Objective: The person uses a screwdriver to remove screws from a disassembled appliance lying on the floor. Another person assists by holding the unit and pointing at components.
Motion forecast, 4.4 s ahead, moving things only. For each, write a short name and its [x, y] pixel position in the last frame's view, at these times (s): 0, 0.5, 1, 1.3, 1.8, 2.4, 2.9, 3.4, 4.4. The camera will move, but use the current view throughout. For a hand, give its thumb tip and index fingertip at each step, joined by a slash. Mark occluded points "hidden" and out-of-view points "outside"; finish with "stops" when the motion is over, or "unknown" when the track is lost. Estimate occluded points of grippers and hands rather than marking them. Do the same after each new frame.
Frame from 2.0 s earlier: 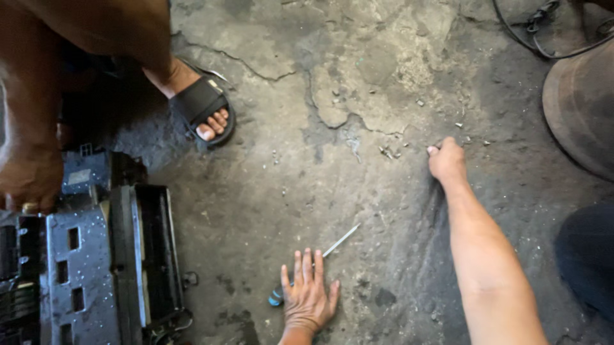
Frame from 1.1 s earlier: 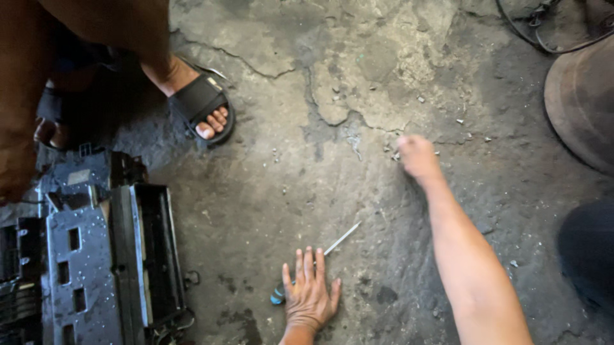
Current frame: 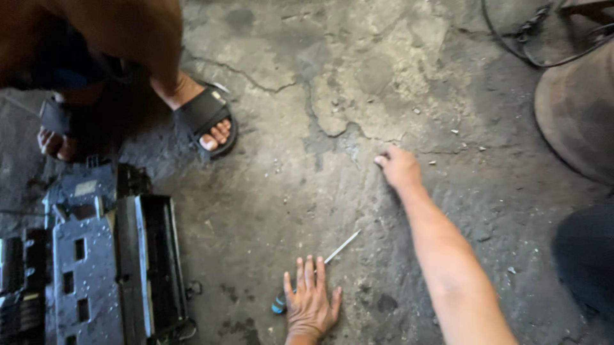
right hand: [378, 159]/[386, 157] [446, 144]/[452, 146] [497, 142]/[500, 143] [497, 140]/[497, 144] [456, 131]/[460, 132] [438, 137]/[445, 137] [397, 155]/[407, 152] [389, 144]/[397, 144] [405, 123]/[405, 130]

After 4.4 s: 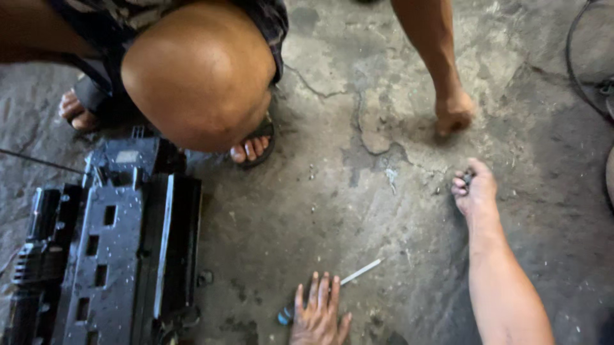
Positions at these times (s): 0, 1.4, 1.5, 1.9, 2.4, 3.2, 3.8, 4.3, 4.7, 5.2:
blue and black screwdriver: [338, 285] [338, 285] [338, 285] outside outside outside outside outside outside outside
handful of small screws: [466, 178] [308, 241] [305, 266] [336, 277] outside outside stops
left hand: [350, 317]/[333, 278] [352, 277]/[339, 253] [355, 278]/[343, 259] outside outside outside outside outside outside outside
right hand: [467, 153]/[465, 160] [305, 239]/[298, 241] [296, 267]/[288, 273] [330, 288]/[318, 291] outside outside outside outside outside outside

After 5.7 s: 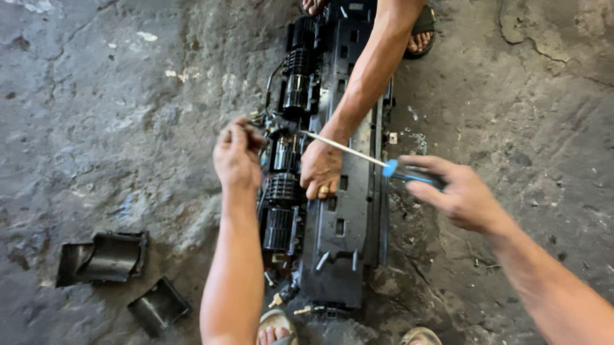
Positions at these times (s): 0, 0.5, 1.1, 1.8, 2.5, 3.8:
blue and black screwdriver: [382, 165] [349, 170] [394, 184] [439, 192] [425, 193] [391, 192]
left hand: [236, 125]/[244, 120] [242, 130]/[252, 133] [321, 134]/[326, 146] [373, 166]/[381, 172] [396, 189]/[404, 188] [382, 208]/[380, 199]
right hand: [410, 189]/[404, 165] [376, 190]/[369, 167] [418, 215]/[413, 185] [476, 220]/[474, 191] [449, 207]/[448, 190] [409, 202]/[405, 191]

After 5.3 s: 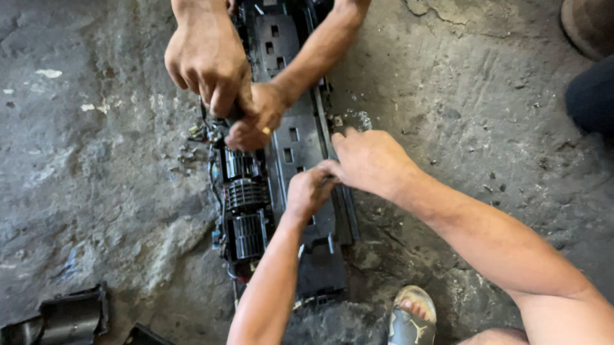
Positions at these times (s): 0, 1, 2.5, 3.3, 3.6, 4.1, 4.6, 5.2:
blue and black screwdriver: hidden hidden [340, 165] [336, 175] [334, 178] [344, 173] [352, 172] [347, 173]
left hand: [335, 179]/[337, 175] [338, 186]/[339, 174] [175, 164]/[170, 160] [218, 198]/[213, 197] [219, 209]/[219, 208] [170, 181]/[169, 173] [196, 159]/[195, 147] [175, 153]/[175, 160]
right hand: [329, 172]/[344, 149] [328, 171]/[336, 149] [353, 158]/[353, 140] [343, 170]/[347, 143] [343, 173]/[347, 147] [353, 166]/[362, 148] [370, 168]/[368, 150] [356, 171]/[363, 158]

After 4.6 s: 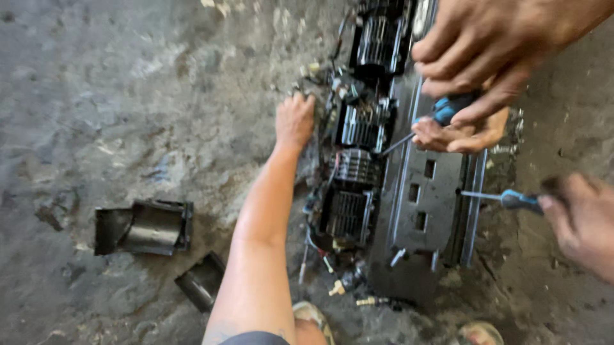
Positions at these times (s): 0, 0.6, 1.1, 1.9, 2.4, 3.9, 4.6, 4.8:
blue and black screwdriver: [507, 198] [504, 199] [490, 218] [546, 203] [501, 218] [479, 273] [464, 268] [464, 271]
left hand: [308, 106]/[311, 92] [295, 95]/[291, 102] [347, 175]/[350, 176] [352, 169]/[380, 181] [352, 169]/[376, 167] [356, 263]/[357, 238] [354, 262]/[347, 241] [354, 262]/[347, 242]
right hand: [542, 206]/[546, 181] [525, 206]/[536, 189] [576, 238]/[549, 224] [588, 242]/[569, 213] [557, 284]/[558, 234] [525, 304]/[508, 267] [515, 300]/[494, 260] [516, 307]/[495, 265]

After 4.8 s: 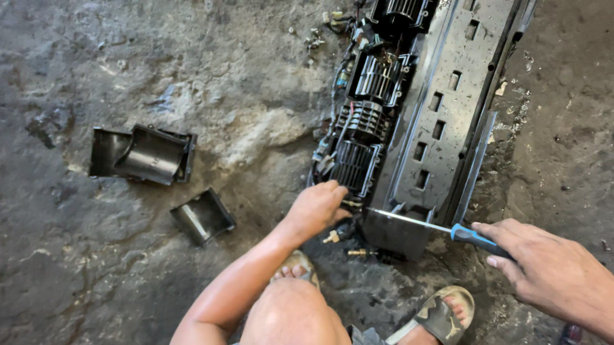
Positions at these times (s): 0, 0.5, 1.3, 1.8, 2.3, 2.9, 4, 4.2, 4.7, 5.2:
blue and black screwdriver: [450, 231] [441, 229] [407, 219] [399, 209] [383, 226] [414, 220] [405, 218] [403, 214] [394, 221] [396, 216]
left hand: [347, 216]/[342, 196] [348, 216]/[342, 200] [350, 218]/[345, 200] [347, 216]/[345, 195] [351, 216]/[345, 200] [341, 210]/[336, 210] [352, 224]/[348, 228] stops
right hand: [493, 263]/[480, 227] [483, 263]/[473, 228] [454, 257]/[439, 220] [441, 239]/[425, 204] [397, 278]/[377, 252] [402, 241]/[391, 205] [399, 242]/[381, 205] [401, 240]/[383, 198] [412, 256]/[399, 210] [423, 249]/[421, 238]

